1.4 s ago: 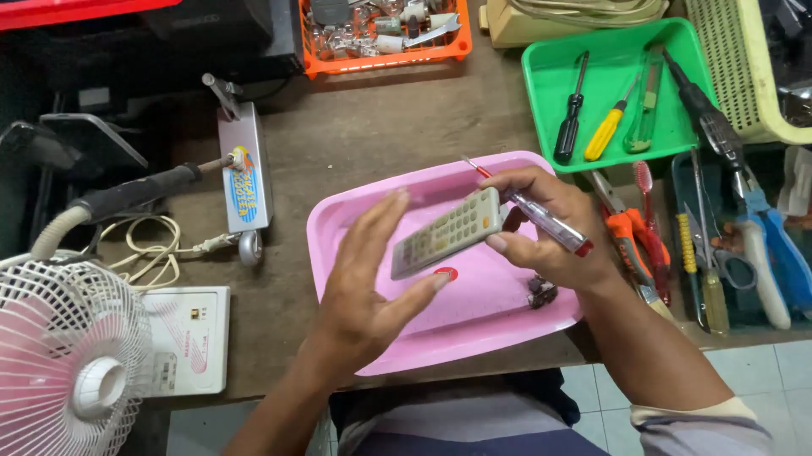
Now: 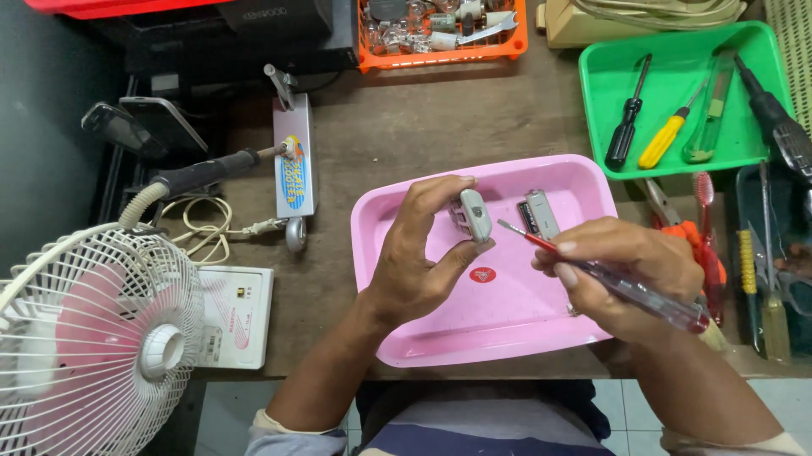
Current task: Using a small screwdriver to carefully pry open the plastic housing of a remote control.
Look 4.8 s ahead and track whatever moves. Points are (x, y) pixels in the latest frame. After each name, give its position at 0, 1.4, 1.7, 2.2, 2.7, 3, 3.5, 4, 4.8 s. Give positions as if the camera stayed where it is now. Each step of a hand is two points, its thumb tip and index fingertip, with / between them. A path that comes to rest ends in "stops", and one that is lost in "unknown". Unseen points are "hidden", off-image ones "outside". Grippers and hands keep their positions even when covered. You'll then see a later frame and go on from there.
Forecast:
grey remote control: (472, 215) (472, 218) (477, 221) (476, 221) (463, 220) (448, 221) (450, 198) (437, 194) (421, 171)
clear and red tester screwdriver: (609, 279) (578, 314) (595, 305) (592, 295) (604, 243) (536, 237) (551, 221) (538, 221) (602, 196)
left hand: (486, 241)/(467, 185) (483, 236)/(468, 188) (487, 235)/(476, 193) (483, 236)/(474, 194) (478, 230)/(456, 166) (429, 193)/(409, 158) (407, 181)/(390, 152) (459, 206)/(459, 186) (439, 184)/(440, 179)
right hand: (556, 267)/(562, 249) (542, 286)/(542, 280) (540, 292)/(546, 277) (541, 288)/(542, 273) (555, 230)/(556, 217) (494, 270)/(500, 217) (512, 251)/(511, 202) (497, 257)/(504, 196) (566, 188)/(582, 178)

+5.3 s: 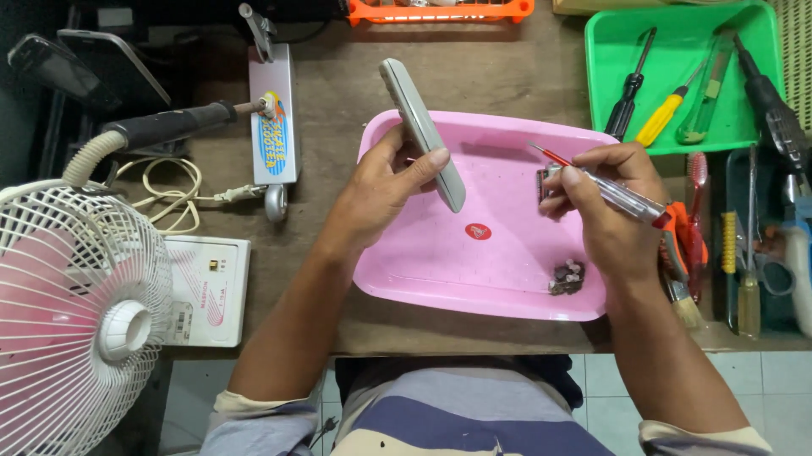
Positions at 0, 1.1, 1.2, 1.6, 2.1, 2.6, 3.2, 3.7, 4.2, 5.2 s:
clear and red tester screwdriver: (603, 186) (631, 309) (635, 327) (546, 166) (541, 184) (531, 193) (522, 209) (519, 214) (535, 195) (532, 226)
left hand: (441, 152)/(440, 148) (433, 161)/(429, 150) (431, 155)/(432, 150) (447, 157)/(445, 156) (455, 162)/(445, 160) (456, 165)/(436, 166) (455, 166)/(433, 170) (451, 164)/(431, 165) (451, 165)/(434, 165) (445, 161)/(430, 160)
right hand: (569, 170)/(584, 165) (583, 402)/(594, 423) (552, 302)/(574, 307) (512, 174)/(504, 167) (505, 193)/(500, 179) (489, 202)/(490, 185) (476, 215)/(482, 201) (475, 217)/(479, 202) (492, 199)/(498, 189) (487, 231)/(494, 210)

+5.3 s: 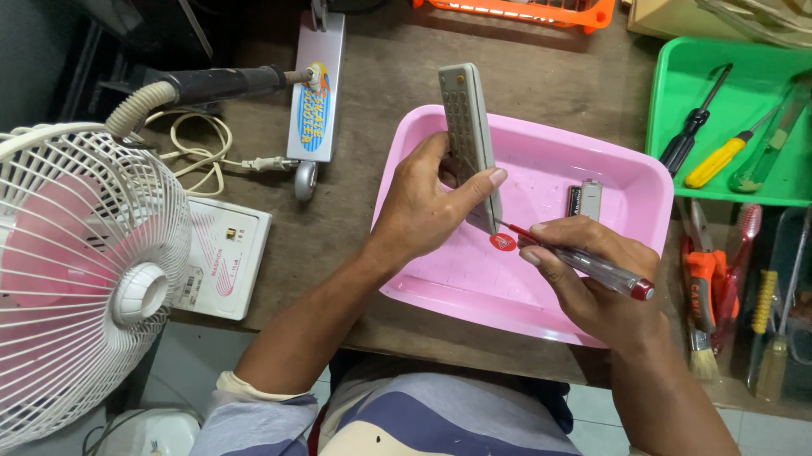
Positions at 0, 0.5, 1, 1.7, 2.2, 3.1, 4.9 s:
grey remote control: (471, 147) (470, 146) (468, 147) (464, 142) (465, 144) (469, 141) (552, 148)
clear and red tester screwdriver: (579, 258) (586, 234) (585, 234) (581, 256) (577, 248) (644, 234) (599, 193)
left hand: (499, 173)/(480, 167) (498, 173)/(481, 166) (496, 170)/(481, 162) (492, 164)/(478, 158) (494, 165)/(480, 158) (478, 143)/(483, 167) unknown
right hand: (527, 256)/(539, 235) (539, 233)/(548, 221) (537, 231)/(545, 220) (529, 253)/(540, 232) (525, 246)/(534, 231) (603, 215)/(585, 205) (570, 201)/(558, 184)

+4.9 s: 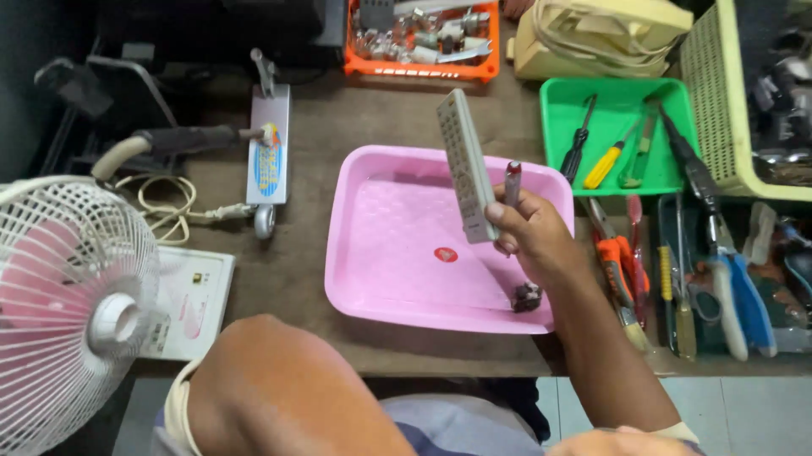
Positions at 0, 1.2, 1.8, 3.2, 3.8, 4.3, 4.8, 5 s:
grey remote control: (468, 166) (433, 198) (445, 184) (469, 144) (469, 144) (473, 173) (430, 158) (424, 158)
clear and red tester screwdriver: (511, 196) (450, 308) (545, 251) (559, 101) (522, 114) (515, 118) (570, 106) (620, 164)
right hand: (489, 205)/(481, 195) (448, 319)/(443, 310) (518, 277)/(494, 259) (550, 98)/(523, 85) (524, 103)/(485, 100) (515, 115)/(479, 103) (570, 78)/(545, 106) (595, 157)/(609, 139)

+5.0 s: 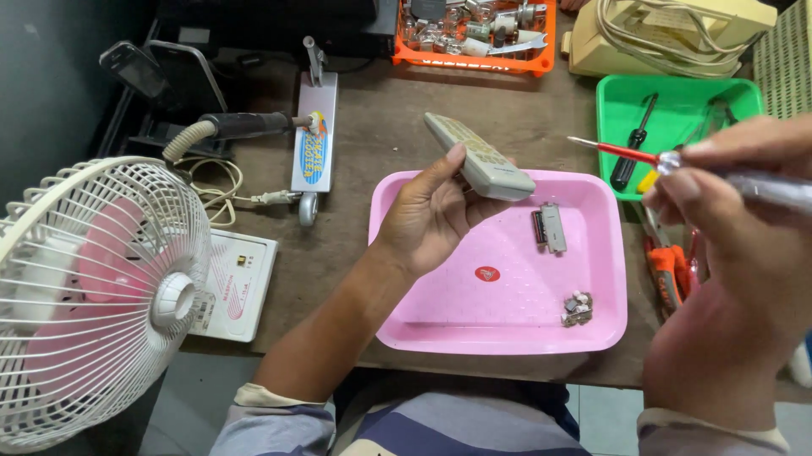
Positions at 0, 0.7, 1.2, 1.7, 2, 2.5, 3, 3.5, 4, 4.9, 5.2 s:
grey remote control: (481, 157) (469, 161) (467, 161) (463, 157) (463, 155) (464, 158) (468, 157) (468, 156) (466, 151) stops
clear and red tester screwdriver: (704, 175) (627, 240) (611, 246) (607, 250) (618, 238) (597, 258) (612, 244) (617, 243) (620, 238) (631, 239) (636, 234)
right hand: (675, 165)/(694, 147) (563, 227)/(600, 207) (551, 245)/(582, 220) (551, 248)/(582, 228) (566, 220)/(592, 213) (549, 257)/(568, 235) (567, 232)/(595, 215) (566, 238)/(599, 216) (566, 242)/(598, 220) (576, 241)/(604, 219) (579, 238)/(605, 216)

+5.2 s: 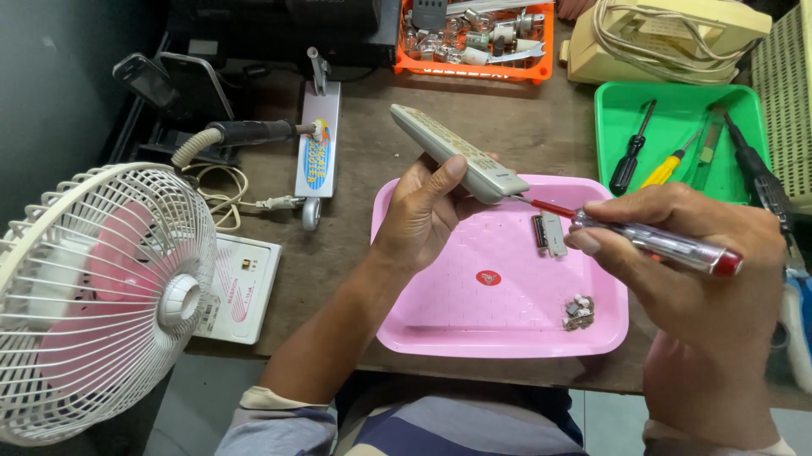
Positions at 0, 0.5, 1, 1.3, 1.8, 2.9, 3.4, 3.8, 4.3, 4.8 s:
grey remote control: (459, 153) (475, 164) (514, 193) (524, 201) (520, 196) (518, 214) (512, 209) (499, 195) (467, 158) (434, 150)
clear and red tester screwdriver: (627, 232) (714, 211) (575, 187) (577, 193) (575, 197) (562, 238) (580, 247) (670, 203) (613, 226) (595, 229)
left hand: (462, 159)/(477, 155) (473, 185)/(487, 149) (528, 250)/(524, 201) (533, 254)/(532, 191) (532, 235)/(524, 186) (491, 170)/(538, 206) (511, 203)/(529, 197) (511, 213)/(514, 195) (495, 194)/(465, 141) (478, 176)/(438, 137)
right hand: (572, 236)/(597, 214) (648, 188)/(630, 192) (525, 229)/(522, 161) (524, 232)/(523, 176) (526, 232)/(522, 173) (534, 243)/(509, 204) (561, 262)/(520, 199) (652, 202)/(610, 159) (564, 246)/(576, 208) (545, 229)/(560, 214)

